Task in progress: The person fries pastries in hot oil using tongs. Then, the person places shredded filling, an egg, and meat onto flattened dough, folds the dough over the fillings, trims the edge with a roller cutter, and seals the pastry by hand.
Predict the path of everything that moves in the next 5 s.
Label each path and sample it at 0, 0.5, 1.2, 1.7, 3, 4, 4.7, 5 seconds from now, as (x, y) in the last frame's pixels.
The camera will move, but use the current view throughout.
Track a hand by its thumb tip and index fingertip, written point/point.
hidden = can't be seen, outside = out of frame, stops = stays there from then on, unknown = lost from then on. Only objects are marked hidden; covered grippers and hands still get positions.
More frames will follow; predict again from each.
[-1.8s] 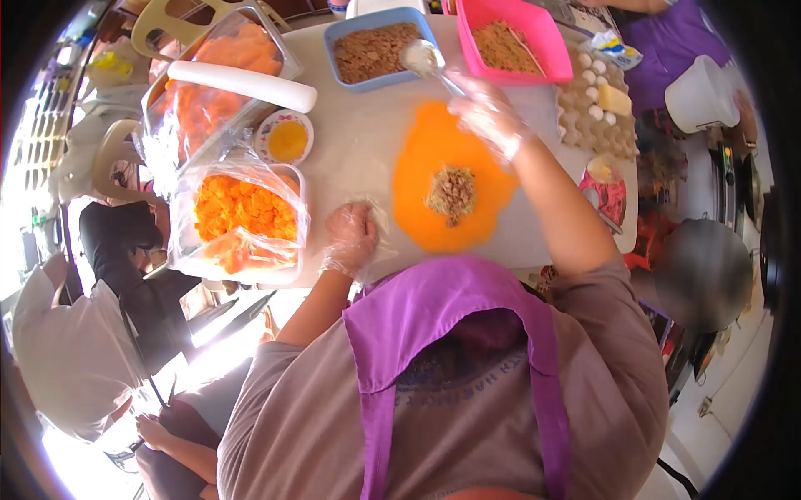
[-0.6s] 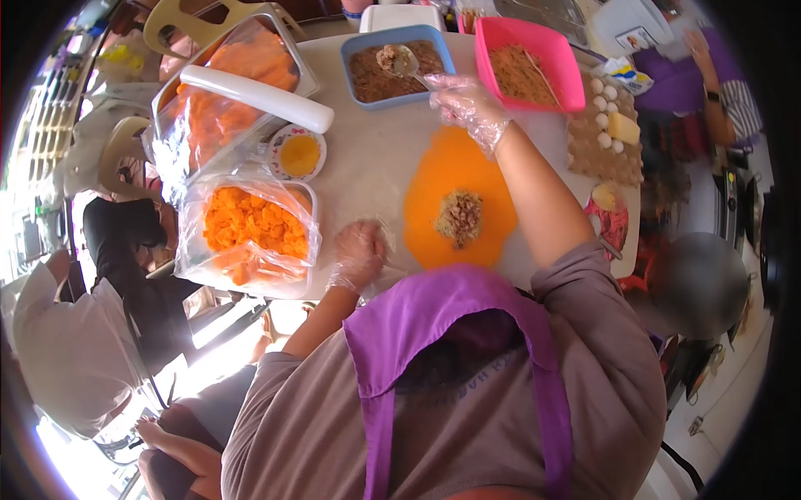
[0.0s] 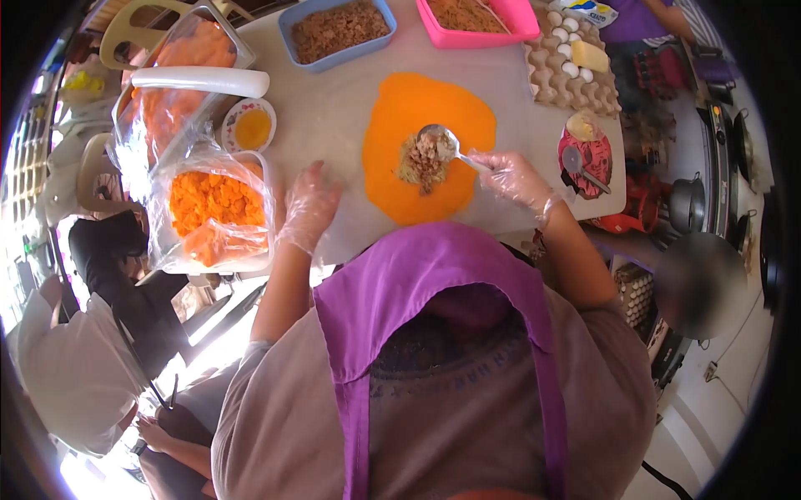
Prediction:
metal spoon: (461, 155) (462, 155) (368, 30) (376, 32) stops
left hand: (336, 181)/(321, 162) (397, 186)/(395, 166) (360, 210)/(358, 193) (355, 223)/(354, 207) (402, 179)/(403, 162) (413, 167)/(414, 157) (399, 168)/(406, 159) (382, 176)/(391, 160)
right hand: (482, 179)/(468, 158) (486, 178)/(473, 153) (385, 44)/(384, 30) (428, 199)/(424, 191) (424, 163)/(427, 147) (432, 157)/(431, 157) (441, 156)/(430, 147) (454, 150)/(443, 143)

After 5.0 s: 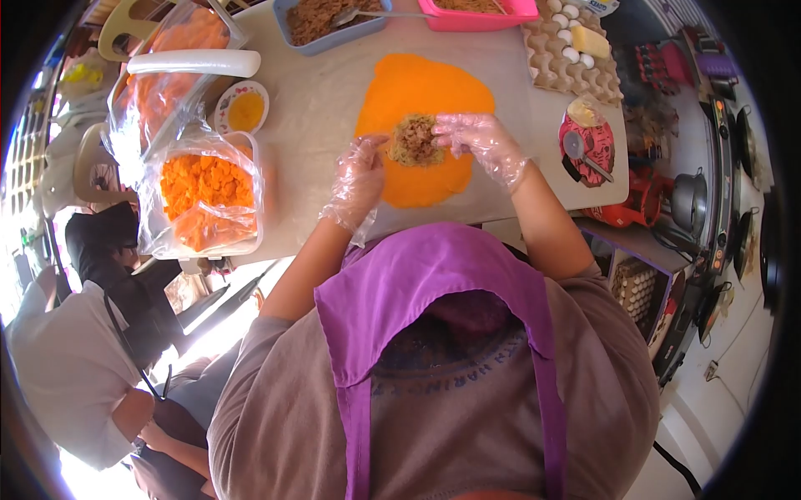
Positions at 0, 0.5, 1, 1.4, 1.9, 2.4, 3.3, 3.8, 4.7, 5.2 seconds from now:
orange pastry dough: (423, 125) (423, 125) (423, 125) (423, 125) (423, 125) (423, 125) (425, 108) (425, 99) (417, 91) (430, 91)
clear plastic sheet: (418, 135) (418, 135) (418, 135) (418, 135) (418, 135) (418, 135) (405, 119) (404, 102) (403, 89) (410, 91)
left hand: (375, 156)/(384, 139) (371, 173)/(377, 154) (364, 189)/(368, 171) (363, 219)/(358, 195) (365, 236)/(365, 202) (348, 228)/(361, 205) (397, 208)/(421, 192) (415, 165)/(428, 133) (431, 119)/(432, 72) (431, 119)/(427, 74)
right hand: (450, 129)/(439, 123) (498, 148)/(500, 129) (584, 137)/(604, 133) (587, 134)/(600, 138) (570, 126)/(576, 115) (472, 151)/(470, 138) (436, 151)/(440, 153) (435, 117)/(442, 117) (438, 52)/(440, 45) (436, 105)/(437, 75)

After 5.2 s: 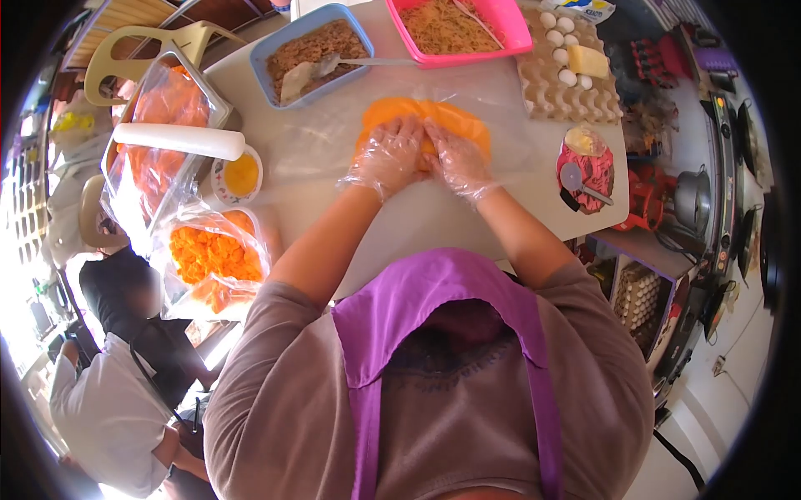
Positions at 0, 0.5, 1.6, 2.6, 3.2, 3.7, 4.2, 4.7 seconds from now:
orange pastry dough: (423, 135) (425, 145) stops
clear plastic sheet: (403, 130) (405, 143) (405, 149) (405, 150) (407, 149) (407, 147) (404, 133) (405, 136)
left hand: (424, 172)/(417, 124) (422, 183)/(416, 134) (422, 192)/(411, 136) (436, 182)/(431, 142) (423, 156)/(411, 123) (427, 167)/(407, 135) (436, 190)/(440, 142) (435, 190)/(447, 140)
right hand: (429, 156)/(428, 123) (424, 160)/(420, 128) (420, 171)/(418, 133) (426, 151)/(429, 118) (417, 149)/(423, 114) (429, 145)/(442, 108) (484, 118)/(486, 105) (462, 149)/(468, 151)

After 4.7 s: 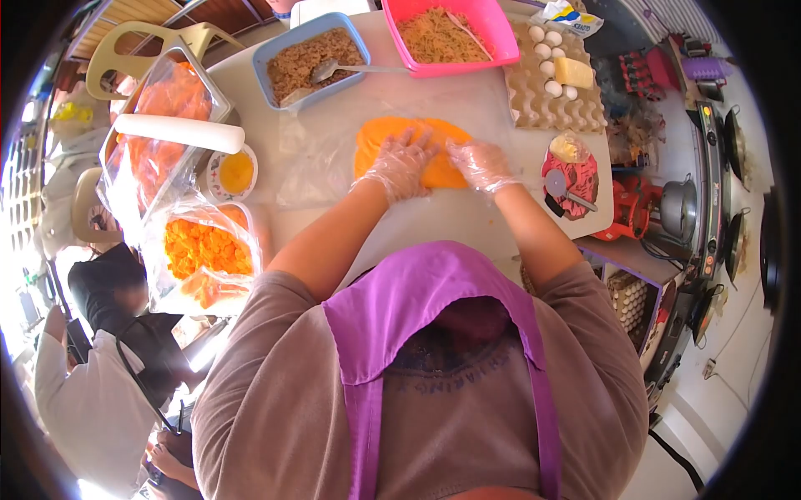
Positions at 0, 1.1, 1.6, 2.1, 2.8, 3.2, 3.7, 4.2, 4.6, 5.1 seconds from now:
clear plastic sheet: (396, 142) (390, 144) (390, 145) (388, 144) (387, 140) (383, 145) (385, 155) (386, 173) (399, 199) (404, 199)
left hand: (424, 194)/(436, 145) (423, 192)/(435, 144) (424, 192)/(433, 144) (424, 193)/(430, 150) (404, 187)/(419, 169) (404, 188)/(418, 169) (406, 194)/(419, 170) (389, 244)/(395, 228) (366, 261)/(374, 243) (363, 299)/(362, 268)
right hand: (450, 154)/(456, 157) (419, 118)/(433, 107) (423, 132)/(419, 130) (421, 128)/(421, 125) (437, 135)/(435, 134) (441, 138)/(438, 135) (436, 163)/(436, 163) (438, 181)/(442, 180) (442, 239)/(446, 236) (451, 266)/(448, 259)

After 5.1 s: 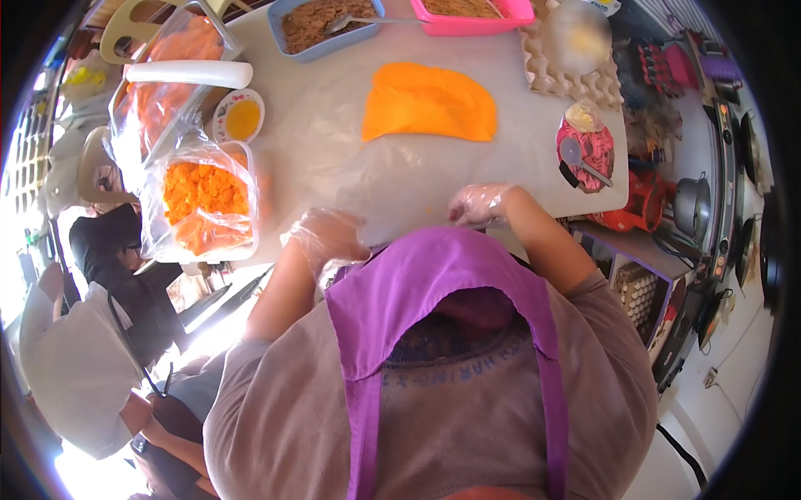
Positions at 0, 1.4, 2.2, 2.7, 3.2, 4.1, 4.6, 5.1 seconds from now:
roller cutter: (583, 162) (578, 160) (504, 142) (492, 148) (484, 132) (457, 86) (422, 75) (402, 69)
left hand: (362, 247)/(364, 218) (367, 147)/(363, 128) (377, 124)/(346, 94) (364, 119)/(349, 98) (367, 119)/(353, 100) (366, 118)/(354, 101) (363, 117)/(354, 102) (356, 116)/(356, 101)
right hand: (459, 224)/(456, 218) (588, 173)/(587, 144) (496, 146)/(505, 136) (487, 150)/(497, 136) (481, 138)/(493, 129) (464, 97)/(466, 82) (436, 79)/(434, 76) (404, 79)/(407, 77)

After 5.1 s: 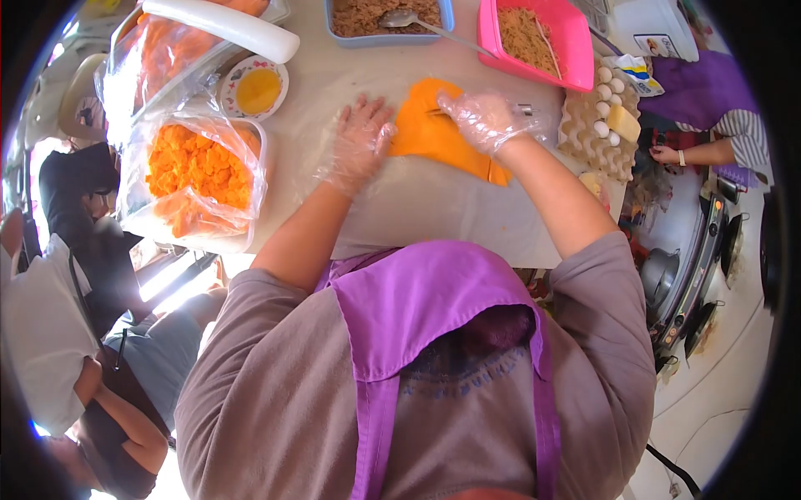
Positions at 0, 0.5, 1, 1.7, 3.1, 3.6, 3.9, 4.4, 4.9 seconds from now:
roller cutter: (473, 112) (454, 104) (432, 124) (555, 215) hidden (557, 231) stops
orange dough trimming: hidden hidden hidden hidden (383, 105) (353, 167) (300, 143) (136, 35) (156, 52)
left hand: (389, 127)/(391, 110) (386, 127)/(391, 110) (388, 128)/(391, 112) (390, 127)/(393, 113) (308, 98)/(344, 83) (341, 143)/(359, 139) (249, 114)/(269, 96) (155, 29)/(143, 37) (378, 151)/(367, 110)
right hand: (455, 109)/(454, 105) (425, 123)/(434, 120) (414, 153)/(409, 154) (548, 220)/(556, 201) (401, 105)/(383, 110) (372, 198)/(366, 173) (454, 170)/(444, 157) (459, 191)/(453, 185) (494, 182)/(502, 167)

